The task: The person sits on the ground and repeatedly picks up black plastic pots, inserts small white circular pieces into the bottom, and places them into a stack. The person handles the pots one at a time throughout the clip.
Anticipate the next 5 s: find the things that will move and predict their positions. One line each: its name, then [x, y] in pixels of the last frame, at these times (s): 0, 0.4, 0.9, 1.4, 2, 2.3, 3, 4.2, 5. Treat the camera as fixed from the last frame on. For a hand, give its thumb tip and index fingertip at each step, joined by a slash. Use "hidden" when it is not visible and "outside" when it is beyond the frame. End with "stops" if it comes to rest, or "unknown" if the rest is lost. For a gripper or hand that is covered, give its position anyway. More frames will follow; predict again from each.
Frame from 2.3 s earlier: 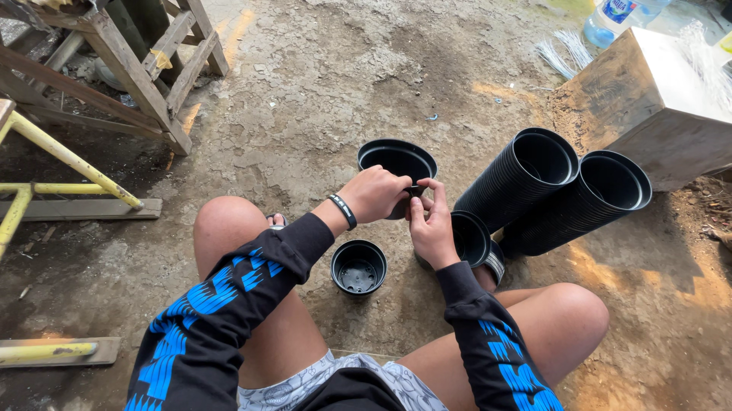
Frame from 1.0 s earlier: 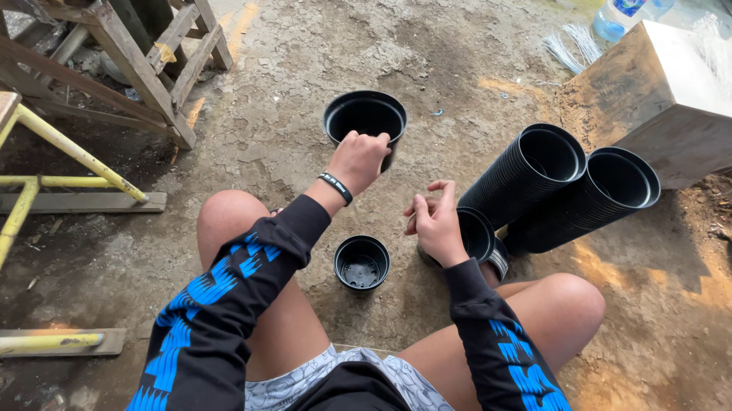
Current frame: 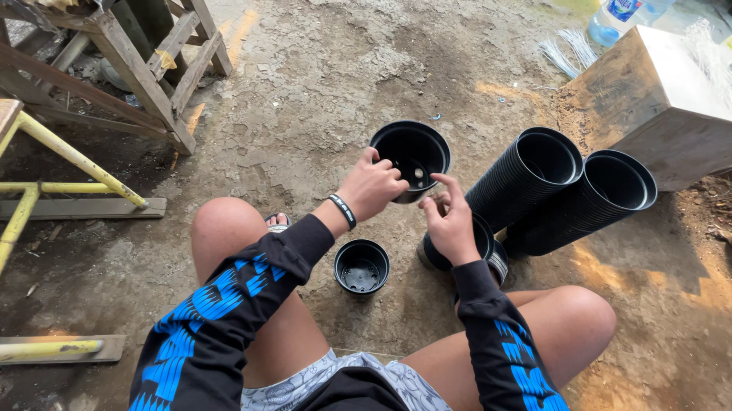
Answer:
black plastic pot: [409, 161] [415, 162] [419, 157] [415, 159] [404, 154] [401, 168] [407, 185] [410, 157] [418, 143]
small pointed hand tool: [440, 205] [437, 206] [442, 203] [443, 204] [437, 201] [427, 201] hidden [423, 197] [435, 189]
left hand: [394, 186]/[395, 192] [411, 200]/[411, 193] [405, 198]/[407, 198] [400, 200]/[406, 199] [395, 190]/[402, 190] [403, 189]/[405, 185] [410, 192]/[410, 189] [406, 192]/[408, 189] [418, 190]/[414, 192]
right hand: [427, 202]/[432, 179] [423, 197]/[427, 188] [431, 197]/[435, 194] [430, 198]/[436, 193] [425, 196]/[440, 171] [421, 200]/[431, 174] [418, 199]/[428, 172] [418, 199]/[428, 181] [425, 185]/[433, 177]

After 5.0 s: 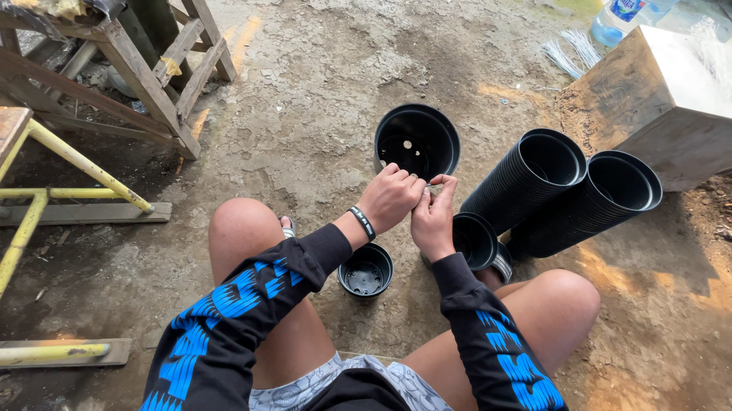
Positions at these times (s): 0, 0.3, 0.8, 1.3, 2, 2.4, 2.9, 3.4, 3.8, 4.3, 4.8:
black plastic pot: [416, 145] [401, 153] [407, 211] [475, 226] [463, 233] [459, 243] stops
black plastic pot: [365, 271] [365, 271] [365, 271] [358, 268] [364, 264] [371, 257] [402, 210] [390, 210] [387, 205] [387, 204] [395, 158]
small pointed hand tool: [433, 191] hidden hidden hidden hidden hidden hidden [418, 203] [416, 199] [415, 198] hidden
left hand: [417, 191]/[413, 193] [402, 187]/[401, 188] [394, 223]/[397, 222] [375, 294]/[374, 287] [375, 287]/[374, 289] [386, 259]/[384, 252] [393, 203]/[396, 191] [402, 196]/[398, 187] [402, 191]/[400, 183] [403, 192]/[400, 182] [402, 193]/[403, 193]
right hand: [424, 187]/[431, 179] [412, 195]/[427, 180] [421, 229]/[425, 218] [464, 230]/[475, 233] [441, 225]/[453, 222] [417, 236]/[427, 220] [429, 203]/[436, 192] [418, 204]/[424, 177] [414, 201]/[417, 176] [413, 201]/[416, 177] [413, 199]/[418, 188]

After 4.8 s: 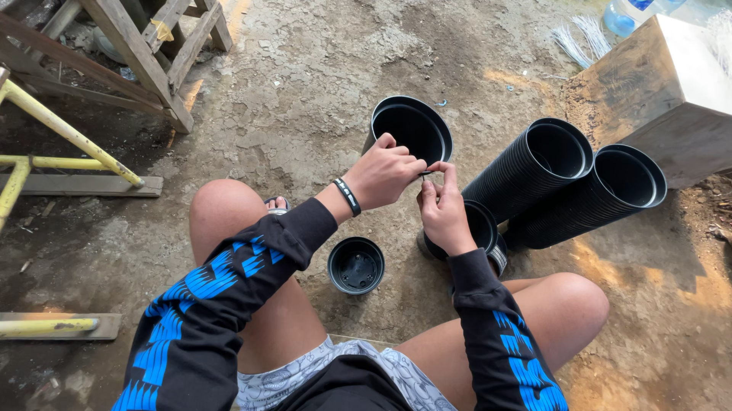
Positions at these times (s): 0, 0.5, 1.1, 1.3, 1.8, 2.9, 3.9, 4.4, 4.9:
black plastic pot: [408, 138] [416, 137] [403, 146] [402, 148] [405, 175] [423, 178] [406, 162] [396, 155] [402, 165]
small pointed hand tool: hidden hidden hidden hidden [441, 195] [473, 190] [443, 192] [421, 186] [419, 186]
left hand: [411, 176]/[413, 176] [418, 180]/[419, 181] [407, 175]/[411, 172] [411, 175]/[413, 171] [413, 181]/[413, 174] [383, 160]/[388, 156] [412, 191]/[407, 184] [407, 178]/[401, 176] [411, 181]/[407, 179]
right hand: [423, 182]/[428, 171] [429, 177]/[433, 172] [426, 182]/[442, 180] [425, 181]/[442, 177] [428, 190]/[439, 167] [473, 185]/[466, 171] [430, 185]/[435, 174] [423, 192]/[433, 160] [419, 190]/[427, 160]

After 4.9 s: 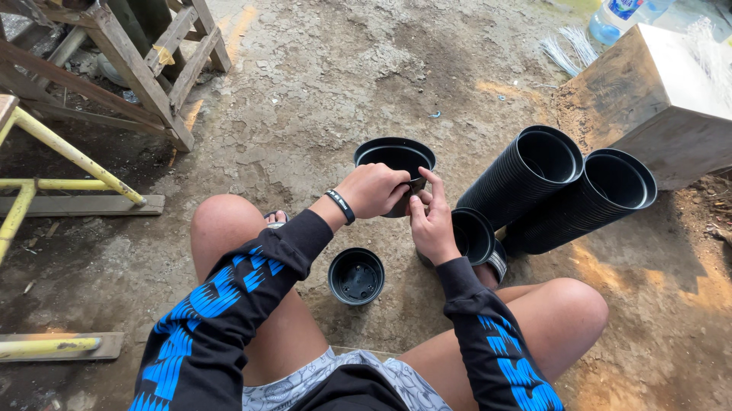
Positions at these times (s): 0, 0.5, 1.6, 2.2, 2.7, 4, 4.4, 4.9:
black plastic pot: [395, 174] [394, 164] [402, 149] [396, 132] [395, 181] [429, 146] stops
small pointed hand tool: [413, 194] hidden hidden [412, 195] [434, 202] [460, 194] stops
left hand: [405, 189]/[401, 188] [406, 191]/[398, 190] [404, 195]/[402, 195] [395, 178]/[395, 181] [403, 188]/[397, 184] [416, 191]/[412, 190] stops
right hand: [413, 198]/[420, 168] [411, 199]/[417, 174] [413, 191]/[419, 181] [416, 193]/[405, 201] [418, 201]/[425, 187] [444, 185]/[465, 169] [451, 183]/[467, 167] [452, 183]/[467, 168]

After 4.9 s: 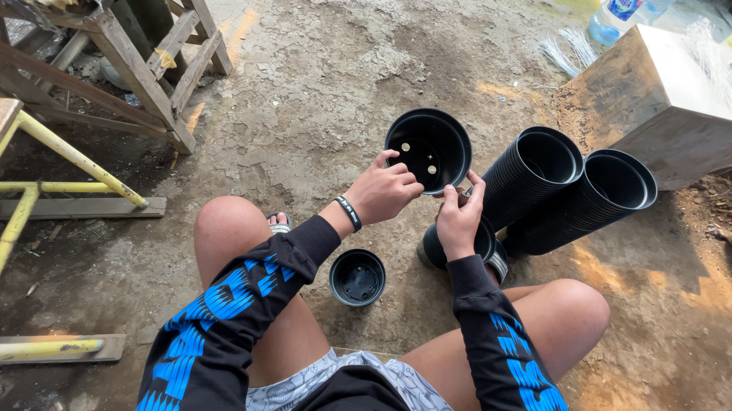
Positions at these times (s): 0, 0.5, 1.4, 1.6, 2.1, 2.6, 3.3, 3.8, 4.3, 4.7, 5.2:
black plastic pot: [427, 151] [426, 151] [407, 183] [407, 180] [407, 177] [407, 172] [406, 168] [405, 144] [414, 138] stops
small pointed hand tool: [461, 196] [462, 197] [420, 190] [420, 190] [420, 190] [420, 190] [419, 190] [417, 194] [429, 191] [435, 186] [437, 186]
left hand: [415, 193]/[412, 195] [416, 194]/[416, 194] [412, 181]/[411, 174] [412, 181]/[412, 176] [412, 184]/[412, 178] [413, 184]/[413, 178] [411, 184]/[412, 179] [406, 188]/[406, 188] [414, 187]/[411, 189] [421, 184]/[419, 185] [421, 182]/[419, 184]
right hand: [449, 186]/[464, 171] [450, 185]/[464, 170] [419, 197]/[435, 165] [419, 195]/[434, 166] [419, 196]/[434, 166] [419, 195]/[431, 164] [418, 194]/[429, 164] [417, 195]/[424, 179] [421, 187]/[432, 174] [426, 182]/[435, 173] [428, 181]/[435, 174]

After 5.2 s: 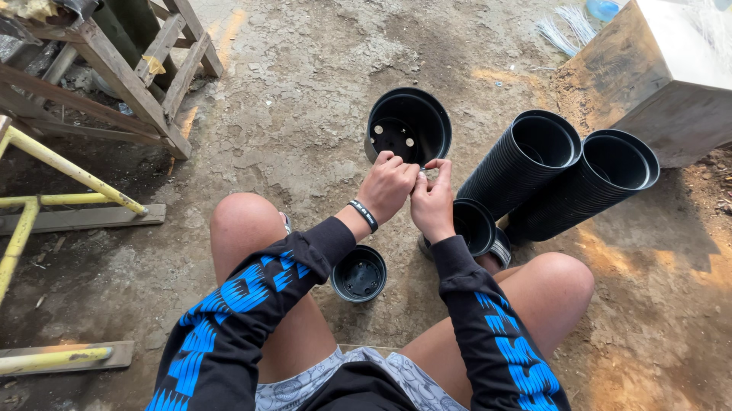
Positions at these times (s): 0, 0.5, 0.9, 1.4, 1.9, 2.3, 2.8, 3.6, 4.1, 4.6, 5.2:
black plastic pot: [408, 129] [403, 136] [385, 170] [447, 226] [456, 223] [456, 223] [456, 224] [460, 230] stops
black plastic pot: [358, 273] [358, 273] [358, 273] [358, 273] [357, 269] [361, 267] [368, 266] [403, 213] [387, 204] [383, 195] [383, 178]
small pointed hand tool: [430, 178] hidden hidden hidden hidden hidden hidden hidden [414, 192] stops
left hand: [413, 175]/[411, 177] [405, 171]/[404, 174] [392, 178]/[395, 178] [372, 268]/[379, 252] [370, 291]/[369, 288] [374, 290]/[373, 293] [381, 291]/[380, 291] [391, 204]/[393, 196] [401, 188]/[401, 180] [398, 181]/[399, 176] [399, 182]/[399, 177]
right hand: [420, 173]/[427, 166] [417, 177]/[434, 169] [427, 209]/[440, 185] [459, 223]/[469, 222] [445, 221]/[456, 217] [435, 217]/[445, 212] [430, 216]/[442, 212] [429, 203]/[430, 201] [414, 198]/[421, 170] [408, 194]/[415, 168] [408, 196]/[414, 172]

